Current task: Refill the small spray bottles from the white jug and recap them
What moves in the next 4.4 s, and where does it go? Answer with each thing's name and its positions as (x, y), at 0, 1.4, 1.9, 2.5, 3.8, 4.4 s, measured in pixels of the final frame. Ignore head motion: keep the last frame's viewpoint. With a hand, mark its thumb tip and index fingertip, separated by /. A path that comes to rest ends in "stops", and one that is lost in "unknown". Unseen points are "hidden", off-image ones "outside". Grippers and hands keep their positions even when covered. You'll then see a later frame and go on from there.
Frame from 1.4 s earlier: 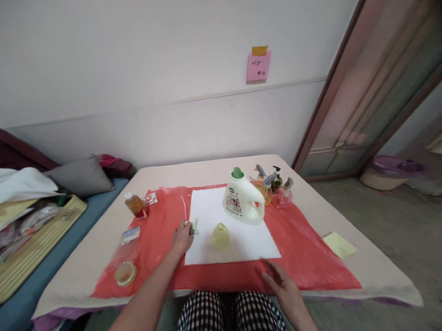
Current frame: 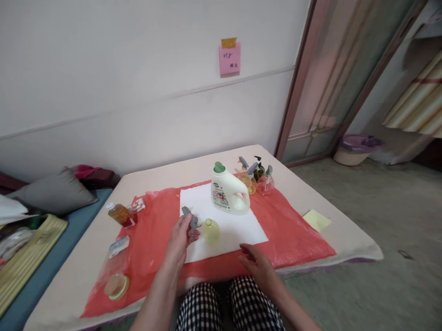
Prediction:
clear yellow spray bottle: (211, 230) (227, 246) (226, 244) (221, 246) (217, 273) (218, 271)
left hand: (192, 213)/(194, 217) (192, 221)/(198, 228) (182, 223)/(192, 224) (197, 225)/(196, 215) (192, 228)/(198, 221) (194, 228)/(197, 220)
right hand: (241, 255)/(239, 245) (227, 261)/(229, 230) (225, 259)/(231, 228) (223, 259)/(229, 232) (227, 267)/(210, 252) (224, 268)/(212, 254)

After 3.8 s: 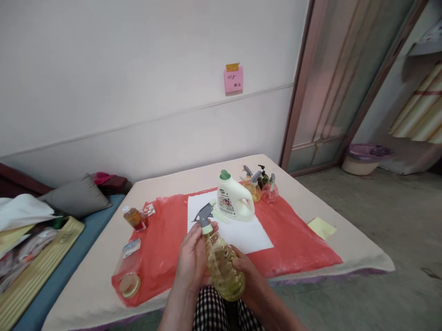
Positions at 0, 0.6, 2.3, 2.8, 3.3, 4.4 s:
clear yellow spray bottle: (224, 268) (225, 267) (289, 229) (264, 204) stops
grey and pale green sprayer head: (204, 216) (203, 219) (297, 212) (266, 191) stops
right hand: (233, 259)/(218, 248) (230, 260)/(219, 250) (287, 231)/(293, 222) (260, 206)/(267, 195) (279, 241)/(282, 233) (283, 316)/(280, 300)

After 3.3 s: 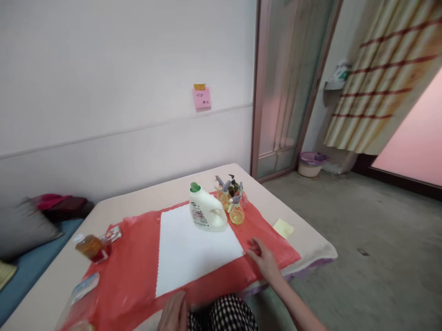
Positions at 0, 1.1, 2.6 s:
right hand: (247, 248)/(250, 239) (251, 328)/(250, 310) (256, 280)/(252, 275)

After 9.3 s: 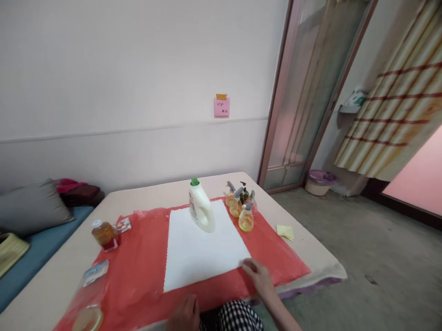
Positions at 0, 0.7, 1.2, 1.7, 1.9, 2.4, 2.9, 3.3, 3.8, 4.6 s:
white jug with green spout: (200, 208) (200, 208) (200, 208) (200, 208) (200, 208) (200, 208) (200, 208) (200, 208) (200, 208) (202, 228)
left hand: (188, 303)/(195, 302) (186, 312)/(194, 311) (186, 315)/(194, 309) (188, 313)/(195, 302) (189, 312)/(195, 298) (202, 308)/(181, 276) (203, 309)/(180, 278) (196, 305)/(185, 277) (188, 307)/(193, 300) (190, 307)/(197, 302)
right hand: (241, 263)/(241, 263) (264, 289)/(261, 288) (280, 316)/(279, 325) (276, 314)/(271, 313) (268, 309)/(263, 272) (254, 302)/(250, 256) (254, 303)/(246, 257) (248, 298)/(239, 269) (223, 252)/(219, 246) (215, 224)/(211, 214)

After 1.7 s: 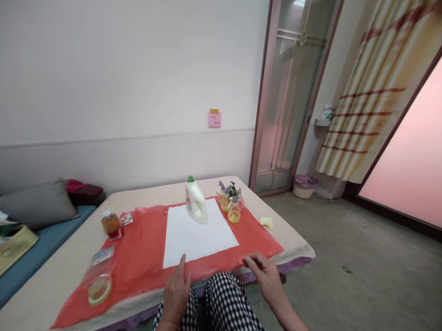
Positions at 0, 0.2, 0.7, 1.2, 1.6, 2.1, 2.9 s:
white jug with green spout: (196, 202) (196, 202) (196, 202) (196, 202) (196, 202) (196, 202) (196, 216)
left hand: (184, 276)/(190, 269) (185, 274)/(190, 266) (195, 260)/(180, 241) (196, 261)/(179, 244) (191, 265)/(183, 247) (184, 272)/(188, 268) (186, 272)/(191, 269)
right hand: (245, 257)/(244, 261) (241, 257)/(240, 237) (232, 255)/(231, 227) (233, 257)/(229, 228) (230, 258)/(225, 241) (213, 231)/(211, 228) (208, 213)/(205, 206)

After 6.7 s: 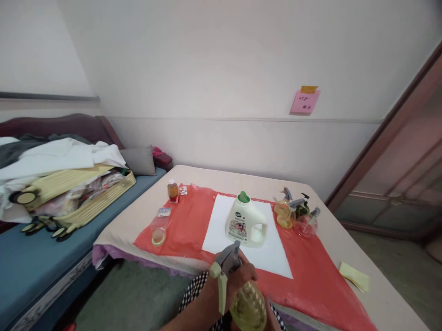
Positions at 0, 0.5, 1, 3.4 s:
clear yellow spray bottle: (248, 306) (247, 283) (269, 229) (257, 184)
grey and pale green sprayer head: (225, 263) (203, 238) (185, 218) (213, 259)

